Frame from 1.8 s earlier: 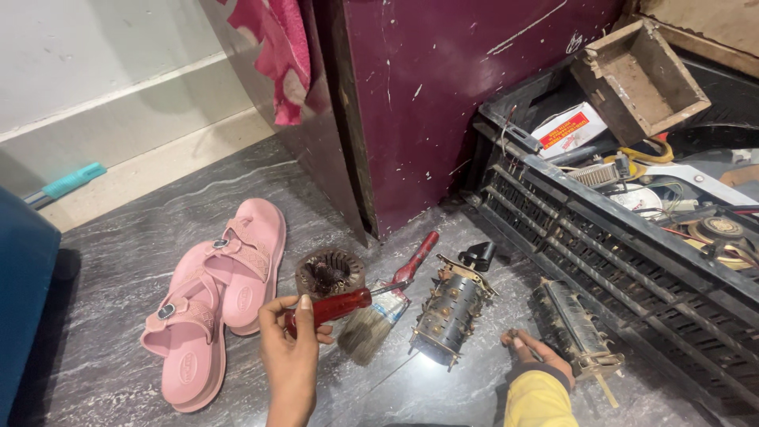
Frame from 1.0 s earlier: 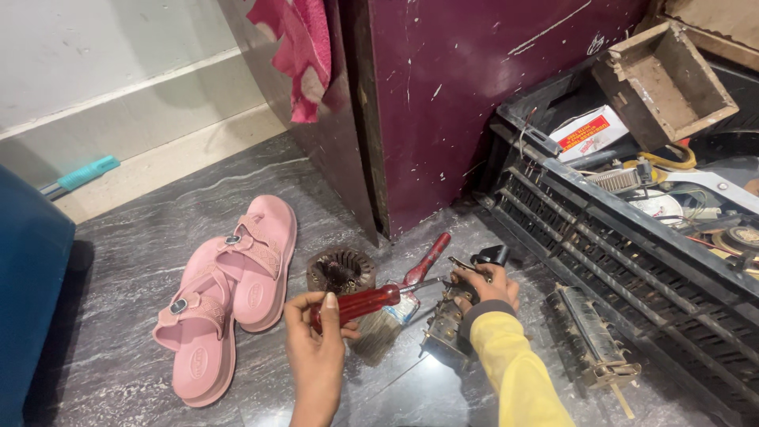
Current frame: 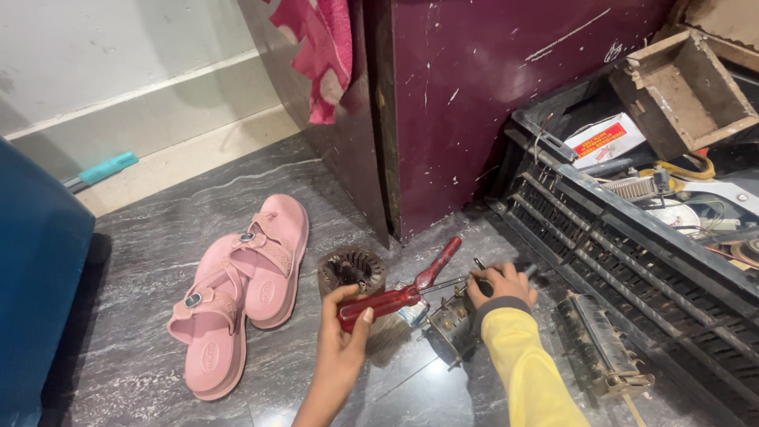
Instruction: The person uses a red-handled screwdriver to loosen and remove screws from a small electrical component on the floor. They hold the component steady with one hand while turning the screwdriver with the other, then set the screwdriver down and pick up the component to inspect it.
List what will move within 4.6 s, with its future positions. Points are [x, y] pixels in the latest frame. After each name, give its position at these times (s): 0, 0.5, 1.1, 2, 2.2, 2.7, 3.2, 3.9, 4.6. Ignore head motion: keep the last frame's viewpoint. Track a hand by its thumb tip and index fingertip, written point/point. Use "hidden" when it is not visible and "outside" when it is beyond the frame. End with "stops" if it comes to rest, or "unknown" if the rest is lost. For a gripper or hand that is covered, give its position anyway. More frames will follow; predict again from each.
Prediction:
red-handled screwdriver: [401, 298] [405, 269] [405, 267] [398, 286] [398, 288] [398, 289] [406, 289] [401, 286] [401, 285]
left hand: [368, 313]/[355, 288] [371, 252]/[354, 248] [379, 253]/[356, 239] [364, 277]/[350, 268] [355, 276]/[354, 278] [361, 277]/[352, 280] [369, 280]/[363, 277] [359, 283]/[354, 264] [362, 272]/[354, 268]
right hand: [468, 283]/[475, 275] [474, 289]/[483, 276] [474, 288]/[477, 274] [473, 294]/[478, 280] [473, 292]/[478, 279] [475, 294]/[481, 271] [482, 295]/[490, 273] [475, 295]/[477, 277] [474, 294]/[479, 279]

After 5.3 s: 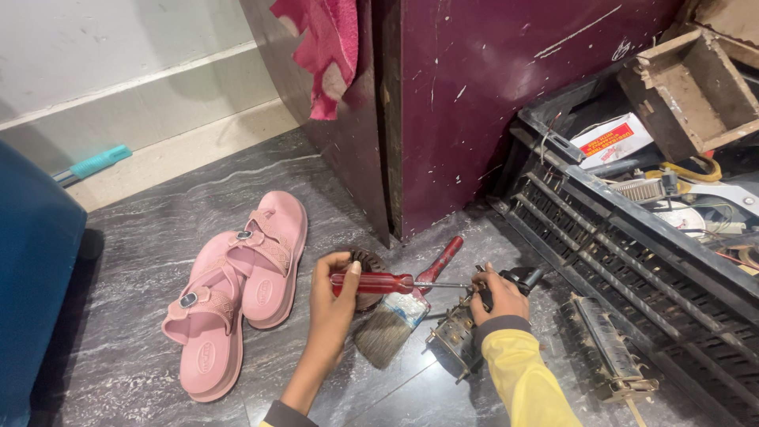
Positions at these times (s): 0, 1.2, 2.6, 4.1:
left hand: [355, 265]/[351, 256] [366, 274]/[339, 249] [351, 274]/[335, 277] [355, 277]/[336, 261]

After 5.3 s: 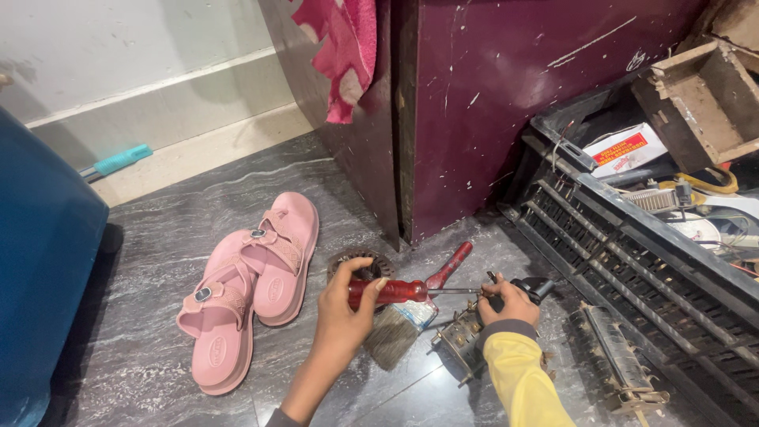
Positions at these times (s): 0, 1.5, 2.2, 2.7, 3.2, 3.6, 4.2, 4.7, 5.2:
left hand: [380, 282]/[368, 263] [360, 284]/[337, 265] [350, 291]/[337, 264] [363, 285]/[342, 259] [361, 287]/[330, 256] [359, 286]/[335, 259] [354, 290]/[335, 274] [352, 281]/[344, 277] [373, 300]/[350, 269]

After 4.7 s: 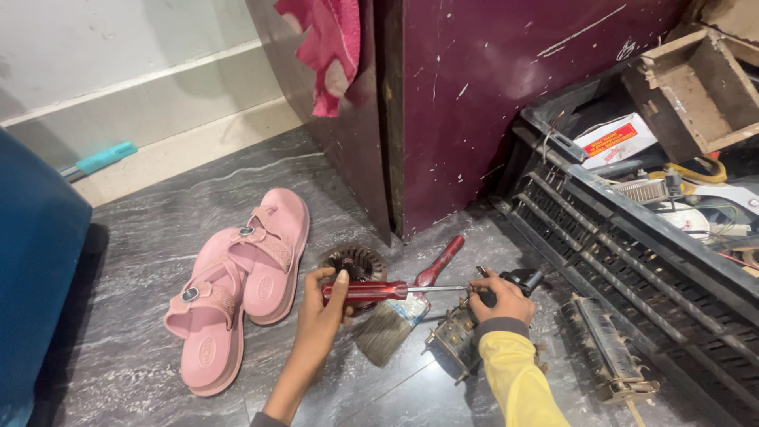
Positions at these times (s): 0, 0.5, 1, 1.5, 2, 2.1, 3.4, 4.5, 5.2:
left hand: [344, 277]/[337, 273] [366, 295]/[342, 265] [366, 291]/[347, 266] [366, 292]/[347, 267] [365, 288]/[349, 268] [366, 286]/[351, 270] [348, 276]/[338, 276] [350, 285]/[330, 260] [358, 273]/[340, 276]
right hand: [472, 294]/[476, 284] [471, 294]/[474, 284] [475, 298]/[474, 279] [472, 294]/[472, 280] [471, 296]/[471, 281] [472, 297]/[470, 282] [472, 297]/[495, 253] [475, 301]/[490, 260] [481, 299]/[497, 258]

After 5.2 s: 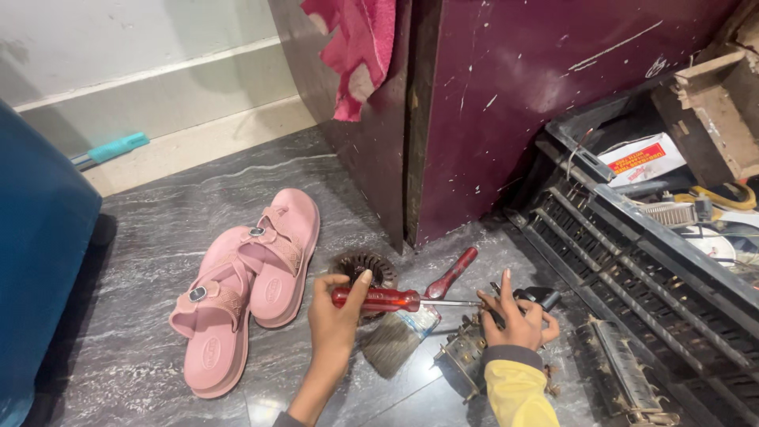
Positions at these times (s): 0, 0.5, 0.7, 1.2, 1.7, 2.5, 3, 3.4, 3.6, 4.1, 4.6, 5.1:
red-handled screwdriver: [406, 300] [404, 300] [405, 299] [406, 297] [407, 302] [403, 303] [397, 296] [398, 286] [397, 288] [400, 288] [396, 292] [395, 296]
left hand: [364, 278]/[346, 280] [362, 283]/[344, 277] [365, 292]/[347, 260] [366, 289]/[331, 255] [361, 294]/[346, 265] [367, 296]/[342, 270] [354, 290]/[332, 264] [354, 269]/[343, 257] [358, 282]/[341, 253] [356, 255]/[353, 257] [350, 266]/[347, 267] [352, 274]/[336, 272]
right hand: [486, 310]/[506, 270] [483, 309]/[506, 269] [484, 310]/[507, 273] [488, 310]/[507, 270] [486, 313]/[505, 272] [482, 312]/[498, 274] [477, 315]/[488, 278] stops

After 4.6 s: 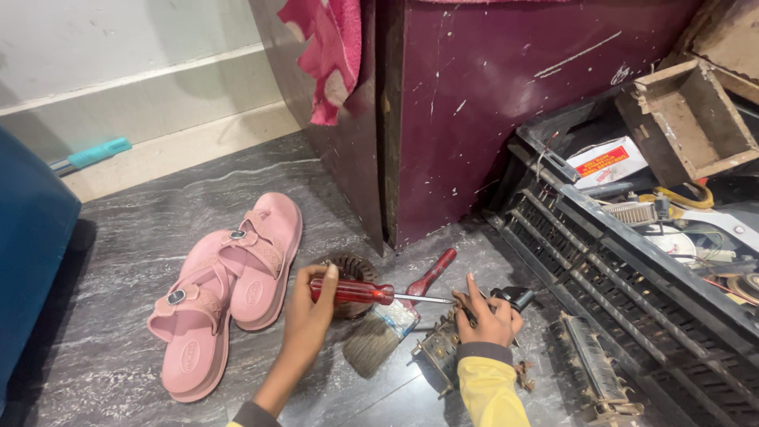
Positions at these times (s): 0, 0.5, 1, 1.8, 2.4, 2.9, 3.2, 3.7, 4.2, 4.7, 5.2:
red-handled screwdriver: [381, 294] [380, 298] [381, 295] [450, 329] [467, 360] [459, 354] [457, 351] [446, 344] [323, 304] [366, 401] [366, 401]
rotary switch with black knob: [448, 342] [449, 343] [449, 344] [474, 335] [474, 335] [474, 335] [474, 335] [474, 335] [474, 335] [461, 335] [463, 330]
small metal screw: hidden hidden hidden [516, 335] [509, 362] [507, 357] [509, 356] hidden hidden hidden hidden
left hand: [334, 269]/[332, 270] [337, 277]/[321, 275] [344, 285]/[319, 265] [423, 326]/[392, 299] [455, 360]/[432, 330] [443, 354]/[419, 326] [437, 353]/[410, 324] [420, 349]/[396, 322] [348, 288]/[328, 274] [428, 400]/[452, 369] [440, 378]/[461, 332]
right hand: [460, 313]/[469, 279] [458, 315]/[472, 276] [457, 313]/[476, 275] [522, 343]/[555, 312] [515, 375]/[560, 355] [514, 367]/[534, 352] [512, 371]/[527, 358] [516, 372]/[531, 358] [506, 363]/[514, 350] [467, 371]/[471, 355] [465, 359]/[480, 352]

